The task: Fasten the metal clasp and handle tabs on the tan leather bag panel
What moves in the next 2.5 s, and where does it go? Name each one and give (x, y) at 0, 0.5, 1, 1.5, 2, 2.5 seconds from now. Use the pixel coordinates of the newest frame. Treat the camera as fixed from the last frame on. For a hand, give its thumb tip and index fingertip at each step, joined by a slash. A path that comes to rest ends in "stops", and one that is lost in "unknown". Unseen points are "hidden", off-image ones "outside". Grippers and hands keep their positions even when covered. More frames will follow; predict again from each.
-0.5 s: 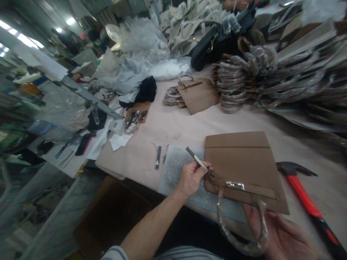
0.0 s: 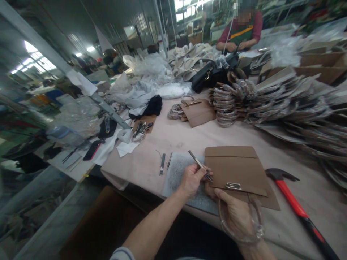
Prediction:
metal punch with white wrap and crossbar: (199, 163) (198, 164) (200, 171) (202, 174) (203, 174) (211, 161)
left hand: (209, 166)/(209, 169) (208, 171)/(209, 172) (214, 181)/(215, 179) (215, 183)/(216, 181) (213, 185)/(216, 183) (217, 173)/(220, 172)

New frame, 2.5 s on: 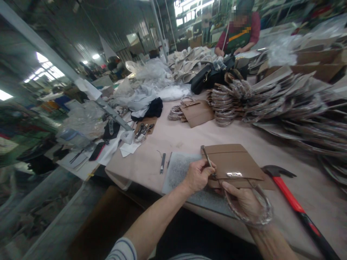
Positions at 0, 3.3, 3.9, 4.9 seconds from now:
claw hammer with red and black handle: (290, 197) hidden (283, 195) (283, 195)
metal punch with white wrap and crossbar: (208, 158) (216, 172) (215, 167) (213, 167)
left hand: (213, 170)/(216, 169) (218, 182)/(221, 179) (217, 177)/(220, 176) (217, 178)/(220, 177)

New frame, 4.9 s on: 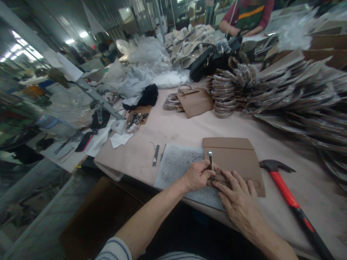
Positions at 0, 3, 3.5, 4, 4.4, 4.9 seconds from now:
claw hammer with red and black handle: (287, 194) hidden hidden (297, 194) (298, 201) (298, 201)
metal punch with white wrap and crossbar: (211, 160) (218, 167) (217, 172) (219, 170) (214, 170) (193, 157)
left hand: (214, 172)/(218, 171) (217, 177)/(220, 177) (217, 177)/(219, 177) (217, 178)/(221, 176) (217, 178)/(220, 176) (204, 164)/(206, 164)

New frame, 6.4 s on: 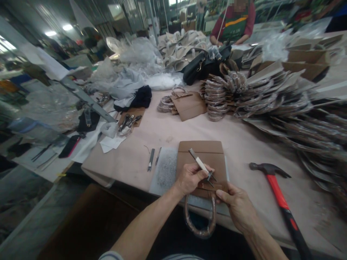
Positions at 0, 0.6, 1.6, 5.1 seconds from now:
metal punch with white wrap and crossbar: (201, 164) (202, 164) (206, 167) (217, 177)
left hand: (210, 172)/(211, 170) (210, 172)/(212, 171) (213, 179)/(215, 176) (219, 187)/(218, 188)
right hand: (214, 189)/(214, 189) (214, 189)/(214, 189) (218, 193)/(224, 172) unknown

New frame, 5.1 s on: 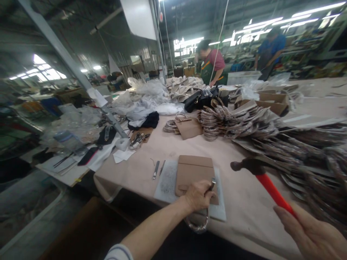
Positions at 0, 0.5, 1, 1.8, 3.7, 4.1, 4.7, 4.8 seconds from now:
tan leather bag panel with clasp and handles: (195, 177) (195, 177) (197, 177) (196, 175) hidden hidden (206, 175) (206, 177)
metal punch with white wrap and crossbar: (211, 186) (211, 187) (167, 151) (140, 164) stops
flat dark steel punch: (156, 170) (156, 170) (156, 170) (156, 170) (156, 170) (156, 167) (167, 168) (176, 169)
left hand: (213, 195)/(211, 195) (215, 194)/(215, 194) (173, 152)/(172, 157) (186, 191)/(185, 192) (166, 173)/(168, 171) (157, 174)/(155, 174) (171, 170)/(169, 168) (181, 171)/(178, 168)

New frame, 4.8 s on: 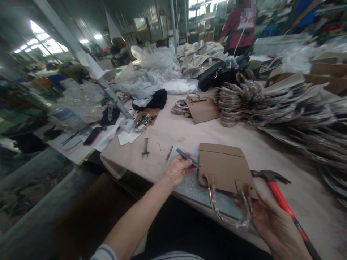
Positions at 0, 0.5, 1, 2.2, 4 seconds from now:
tan leather bag panel with clasp and handles: (225, 170) (232, 168) (232, 173) (223, 181) (226, 174)
flat dark steel punch: (187, 157) (207, 161) (209, 161) (205, 178) (219, 171)
left hand: (193, 160)/(189, 156) (215, 165)/(207, 161) (218, 168)/(210, 162) (214, 183)/(206, 176) (219, 179)/(220, 175)
right hand: (256, 188)/(248, 183) (241, 194)/(242, 185) (220, 187)/(217, 184) (214, 200)/(207, 195) (215, 187)/(214, 183)

